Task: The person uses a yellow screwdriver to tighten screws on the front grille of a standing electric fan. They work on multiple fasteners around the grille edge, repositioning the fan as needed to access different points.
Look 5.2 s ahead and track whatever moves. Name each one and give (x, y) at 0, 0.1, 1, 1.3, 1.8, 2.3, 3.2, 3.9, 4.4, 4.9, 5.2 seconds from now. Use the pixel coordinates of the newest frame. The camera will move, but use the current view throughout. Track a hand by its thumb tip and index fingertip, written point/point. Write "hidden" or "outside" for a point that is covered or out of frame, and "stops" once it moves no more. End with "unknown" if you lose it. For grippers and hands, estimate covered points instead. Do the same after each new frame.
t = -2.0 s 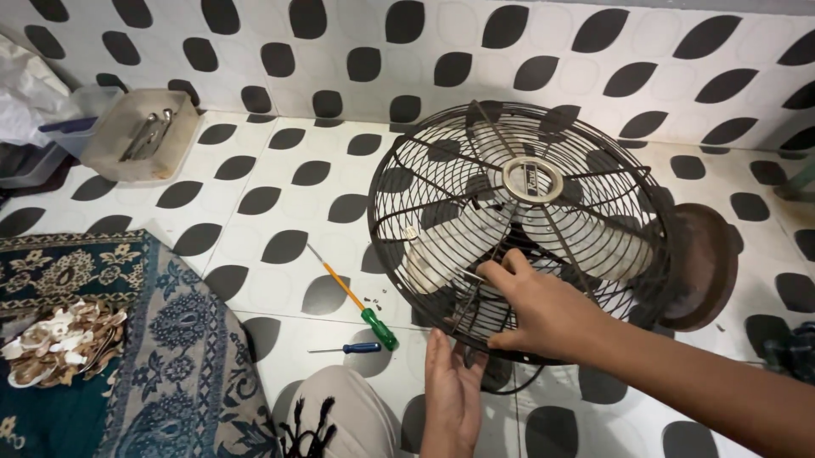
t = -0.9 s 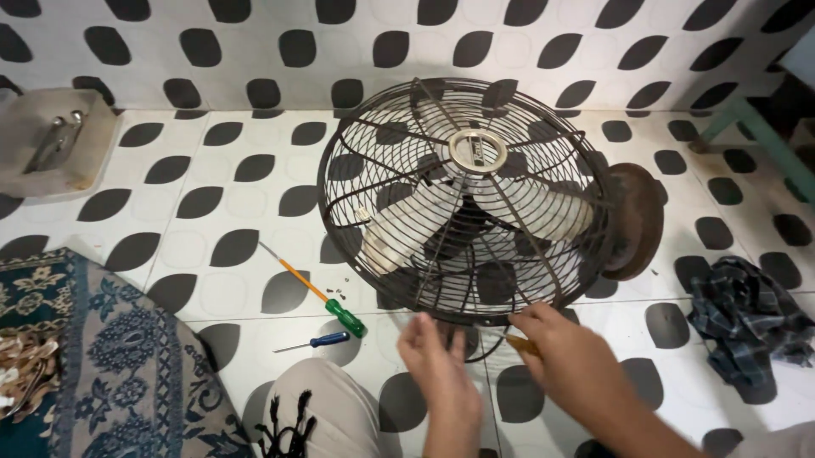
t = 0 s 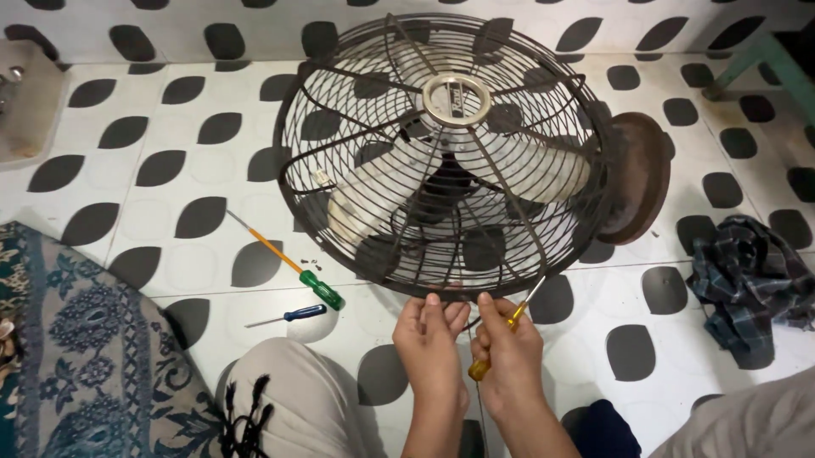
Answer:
yellow screwdriver: (508, 326) (508, 324) (504, 314) (506, 274) (495, 276) (496, 273) (589, 281) (595, 280) (595, 267) (603, 257) (602, 255)
left hand: (431, 296)/(446, 294) (431, 297)/(445, 294) (429, 298)/(445, 290) (435, 299)/(447, 287) (434, 299)/(448, 289) (437, 298)/(454, 290) (445, 295)/(449, 290) (561, 264)/(571, 283) (561, 260)/(568, 267) (562, 263)/(568, 262) (567, 261)/(574, 257)
right hand: (484, 299)/(488, 307) (482, 297)/(488, 308) (472, 296)/(485, 281) (486, 283)/(495, 254) (474, 281)/(482, 255) (475, 279)/(481, 253) (580, 253)/(573, 260) (576, 256)/(575, 264) (573, 254)/(567, 265) (587, 241)/(580, 249) (586, 236)/(581, 249)

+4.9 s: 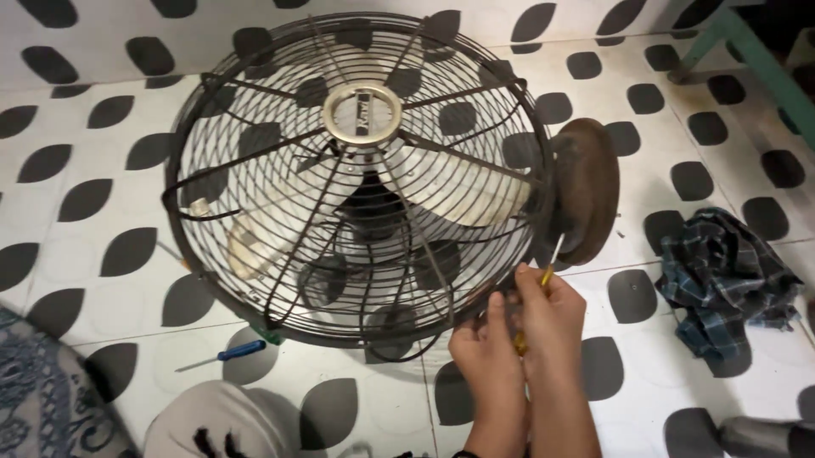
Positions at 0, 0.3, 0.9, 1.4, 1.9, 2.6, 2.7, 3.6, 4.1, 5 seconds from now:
yellow screwdriver: (544, 282) (543, 279) (533, 306) (527, 323) (539, 330) stops
small metal screw: (236, 315) (236, 315) (236, 315) (236, 315) (236, 315) hidden hidden hidden hidden (487, 298)
left hand: (496, 296)/(504, 292) (497, 294)/(506, 288) (506, 295)/(504, 286) (480, 297)/(483, 294) (480, 296)/(477, 287) (485, 304)/(472, 286) (471, 299)/(469, 285) (466, 299)/(468, 289) (469, 302)/(473, 293) (467, 302)/(470, 296)
right hand: (522, 268)/(515, 277) (522, 262)/(517, 276) (526, 295)/(513, 303) (527, 339)/(533, 317) (282, 345)/(268, 334) (449, 327)/(437, 319) (428, 384)/(419, 371) (513, 290)/(504, 279) (512, 299)/(499, 288) (511, 293)/(503, 279)

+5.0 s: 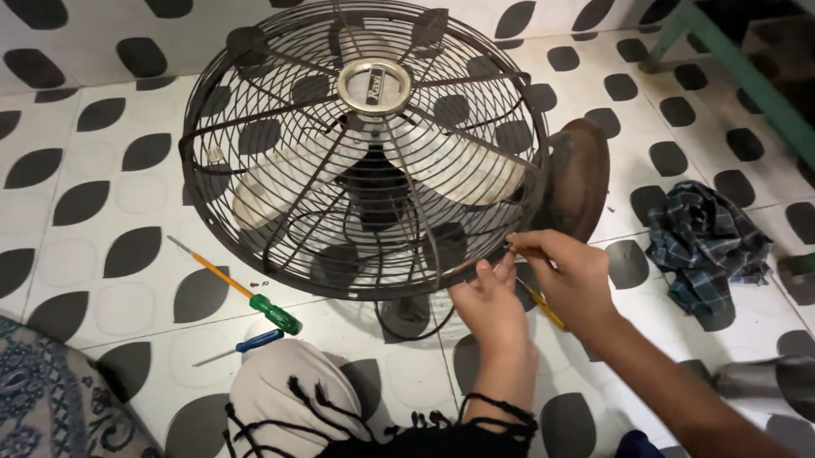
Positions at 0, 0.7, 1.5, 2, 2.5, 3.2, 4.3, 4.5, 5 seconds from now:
right hand: (525, 247)/(517, 233) (513, 267)/(503, 237) (510, 249)/(523, 233) (511, 239)/(529, 228) (508, 245)/(534, 236) (503, 251)/(515, 240) (529, 243)/(538, 222) (528, 241)/(527, 236) (510, 242)/(500, 235)

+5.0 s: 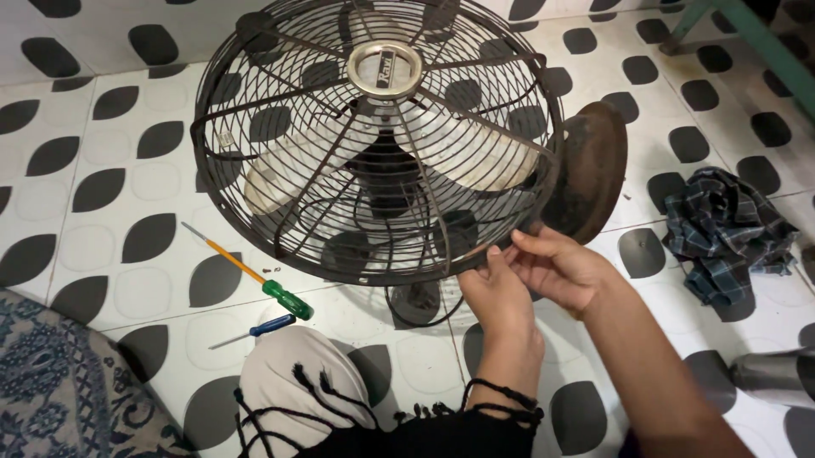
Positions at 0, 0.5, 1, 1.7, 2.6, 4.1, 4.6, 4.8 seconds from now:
right hand: (519, 232)/(509, 225) (523, 230)/(520, 228) (524, 230)/(517, 236) (534, 228)/(530, 236) (553, 237)/(541, 232) (526, 231)/(527, 234) (521, 240)/(521, 240) (524, 233)/(522, 235)

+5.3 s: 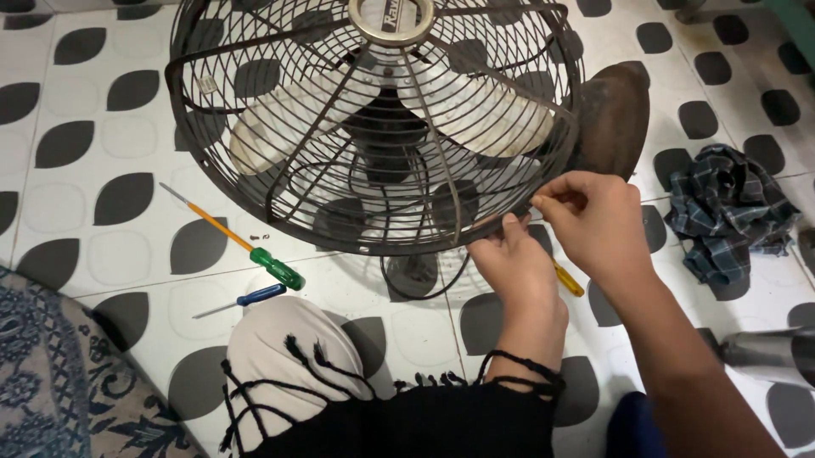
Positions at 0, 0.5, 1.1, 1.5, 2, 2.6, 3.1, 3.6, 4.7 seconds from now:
left hand: (508, 218)/(495, 203) (511, 218)/(490, 202) (510, 215)/(509, 204) (511, 214)/(512, 204) (510, 213)/(517, 205) (511, 214)/(516, 201) (508, 212)/(520, 203) (509, 213)/(514, 199) (509, 214)/(507, 199)

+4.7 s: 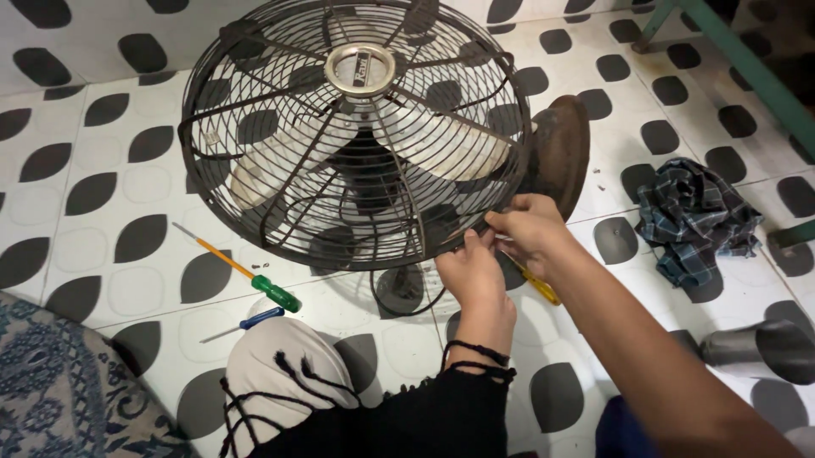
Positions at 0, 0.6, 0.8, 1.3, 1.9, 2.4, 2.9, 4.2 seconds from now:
right hand: (489, 214)/(491, 210) (493, 215)/(500, 223) (487, 216)/(493, 224) (494, 212)/(497, 217) (489, 217)/(484, 216) (489, 217)/(492, 220) (499, 209)/(497, 221) (490, 216)/(493, 229)

